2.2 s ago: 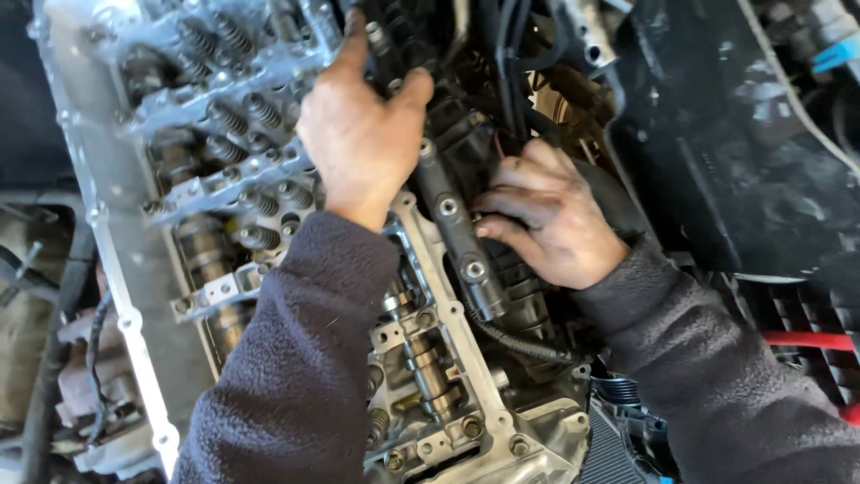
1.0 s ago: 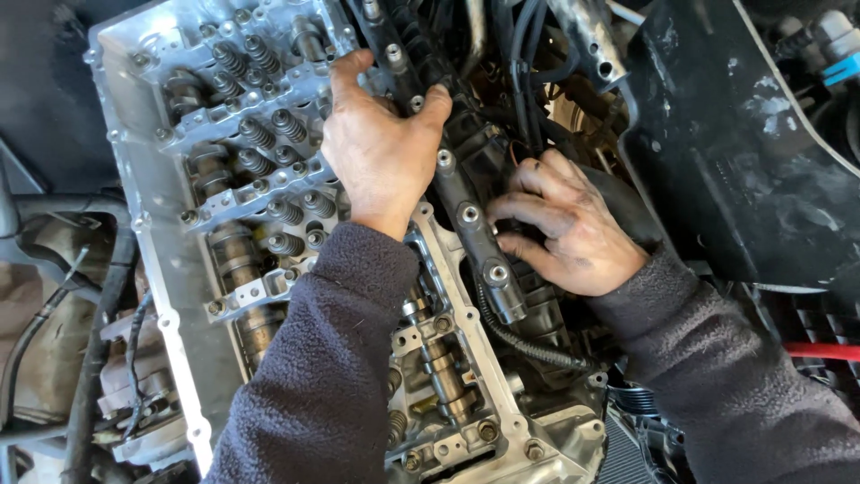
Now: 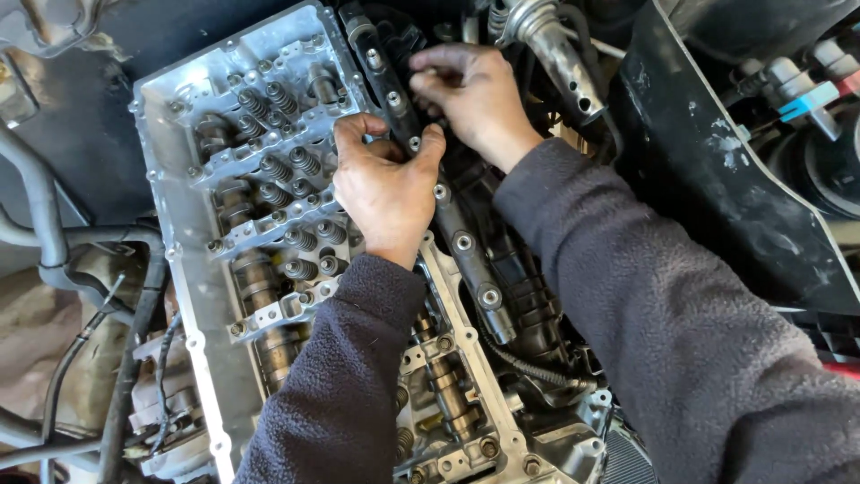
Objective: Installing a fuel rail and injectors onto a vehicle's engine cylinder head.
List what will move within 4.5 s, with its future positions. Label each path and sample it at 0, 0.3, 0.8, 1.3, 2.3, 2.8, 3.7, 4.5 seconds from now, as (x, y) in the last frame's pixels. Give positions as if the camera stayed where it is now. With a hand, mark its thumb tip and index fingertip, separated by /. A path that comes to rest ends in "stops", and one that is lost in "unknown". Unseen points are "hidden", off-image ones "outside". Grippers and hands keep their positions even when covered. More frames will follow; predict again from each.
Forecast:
small metal bolt: (453, 106) (423, 79) (412, 89) (412, 94) hidden hidden hidden hidden
left hand: (428, 131)/(379, 130) (428, 131)/(379, 129) (419, 127)/(372, 127) (418, 122)/(381, 138) (418, 122)/(396, 160) stops
right hand: (420, 83)/(414, 67) (412, 95)/(413, 83) (406, 102)/(408, 81) (443, 113)/(406, 87) (420, 101)/(415, 89) (420, 107)/(415, 92) (420, 109)/(417, 95) (418, 104)/(426, 100)

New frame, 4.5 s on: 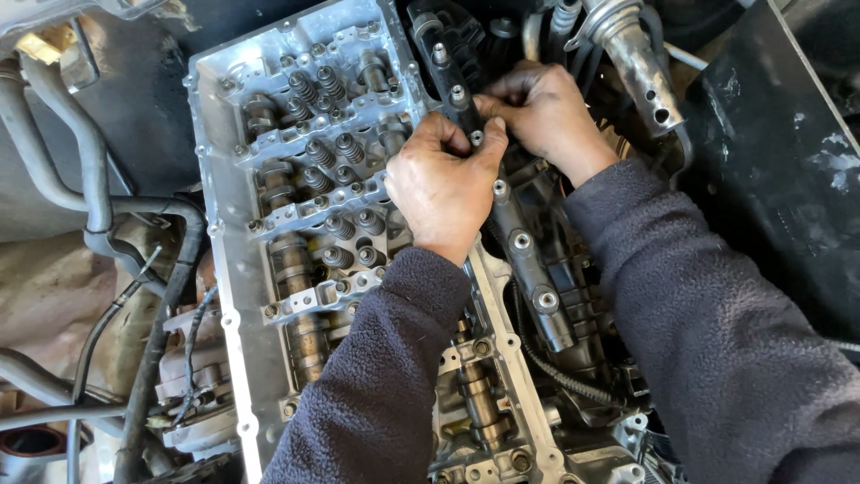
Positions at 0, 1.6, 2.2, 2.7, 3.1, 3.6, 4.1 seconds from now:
dark metal fuel rail: (500, 187) (505, 194) (548, 246) stops
left hand: (491, 127)/(464, 161) (487, 134)/(458, 168) (474, 255)/(440, 249) outside outside outside outside
right hand: (479, 107)/(487, 104) (480, 112)/(477, 104) (496, 133)/(497, 128) outside outside outside outside

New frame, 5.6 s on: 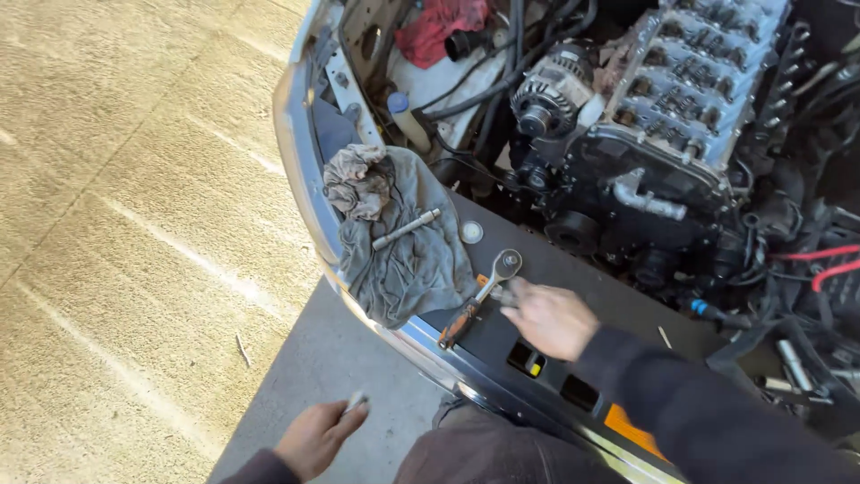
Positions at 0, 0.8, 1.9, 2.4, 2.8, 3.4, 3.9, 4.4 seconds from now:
chrome socket with short extension: (356, 402) (507, 348) (641, 381) (687, 417) (699, 430) (732, 396) (741, 413) (754, 426)
short chrome socket: (504, 294) (433, 269) stops
crumpled dirty beige rag: (356, 181) (356, 181) (356, 181) (357, 179) (340, 181) (371, 206) (389, 212) (389, 212)
left hand: (367, 408)/(358, 433) (510, 361)/(492, 338) (673, 393)/(679, 364) (382, 192)/(332, 164) (345, 175)/(325, 187) (410, 222)/(388, 184) (728, 272)/(847, 303) (702, 366)/(725, 310)
right hand: (509, 309)/(518, 286) (523, 349)/(518, 335) (670, 396)/(655, 379) (706, 452)/(701, 415) (724, 465)/(719, 443) (756, 433)/(751, 405) (774, 454)/(767, 422) (782, 464)/(777, 430)

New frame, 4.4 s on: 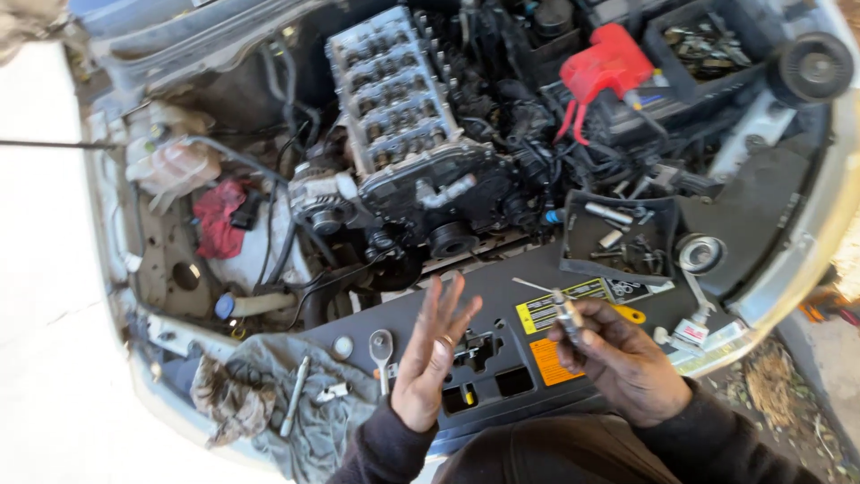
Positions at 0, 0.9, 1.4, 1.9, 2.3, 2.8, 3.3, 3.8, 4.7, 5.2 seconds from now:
chrome socket with short extension: (568, 316) (558, 326) (547, 317) (523, 309) (521, 135) (523, 6) (511, 38) (511, 36) (499, 40) (499, 35)
left hand: (443, 343)/(435, 283) (340, 425)/(329, 395) (322, 410)/(307, 400) (514, 306)/(516, 289) (488, 143)/(487, 130) outside (490, 41)/(496, 34) (496, 37)/(496, 33) outside outside
right hand: (586, 338)/(570, 312) (576, 345)/(560, 320) (562, 336)/(547, 313) (534, 324)/(517, 308) (529, 133)/(518, 133) (525, 13)/(529, 18) (512, 31)/(523, 39) (507, 32)/(519, 36) (512, 25)/(518, 34) (515, 27)/(518, 29)

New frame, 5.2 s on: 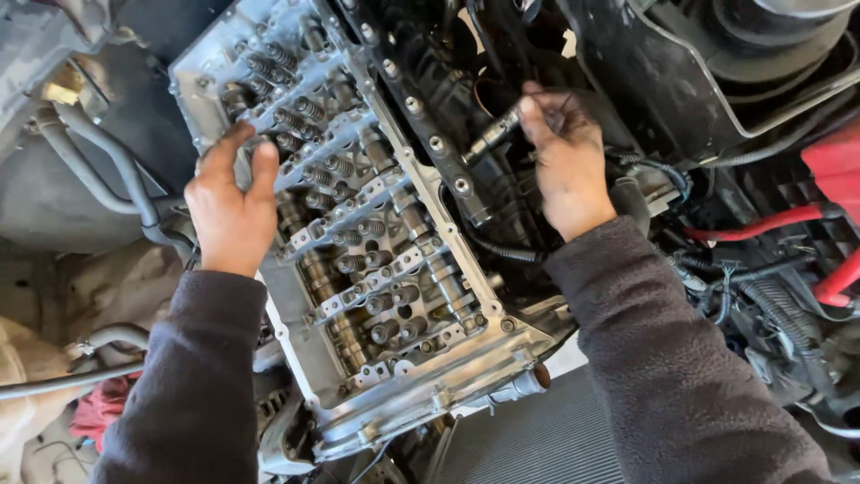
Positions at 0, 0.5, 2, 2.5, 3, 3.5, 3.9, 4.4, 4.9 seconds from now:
chrome socket with short extension: (493, 136) (503, 117) (504, 115) (515, 121) (528, 108) stops
left hand: (271, 155)/(255, 132) (280, 182)/(244, 145) (282, 173)/(237, 135) (291, 177)/(242, 146) (305, 173)/(259, 154) (311, 172)/(277, 159) (310, 172)/(272, 155) (309, 170)/(269, 147) (308, 165)/(266, 142)
right hand: (527, 111)/(533, 110) (526, 96)/(532, 87) (531, 93)/(534, 86) (547, 94)/(556, 99) (549, 79)/(561, 85) (544, 95)/(543, 95) (544, 99)/(548, 91) (550, 91)/(555, 95) (552, 74)/(555, 86)

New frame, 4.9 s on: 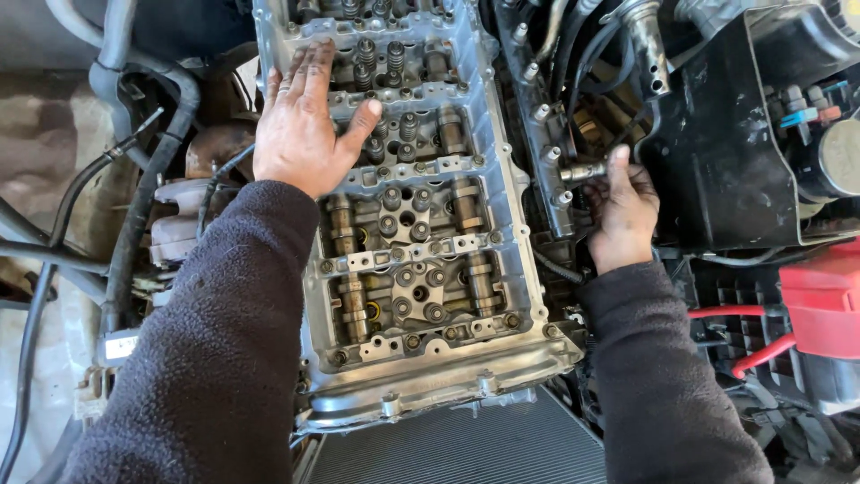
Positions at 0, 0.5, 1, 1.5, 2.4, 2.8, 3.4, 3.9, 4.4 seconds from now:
chrome socket with short extension: (585, 172) (559, 168) (552, 157) (542, 153) (546, 146) (554, 145) (543, 158) (552, 161) (560, 164)
left hand: (373, 103)/(321, 42) (357, 116)/(312, 54) (342, 114)/(287, 50) (340, 114)/(285, 52) (341, 109)/(285, 43) (344, 109)/(291, 46) (344, 115)/(287, 56) (351, 119)/(303, 60) (355, 118)/(305, 63)
right hand: (627, 156)/(615, 165) (590, 163)/(588, 166) (585, 149)/(579, 148) (577, 143)/(577, 148) (580, 132)/(572, 140) (585, 141)/(579, 142) (575, 141)/(575, 154) (580, 141)/(578, 154) (589, 146)/(590, 162)

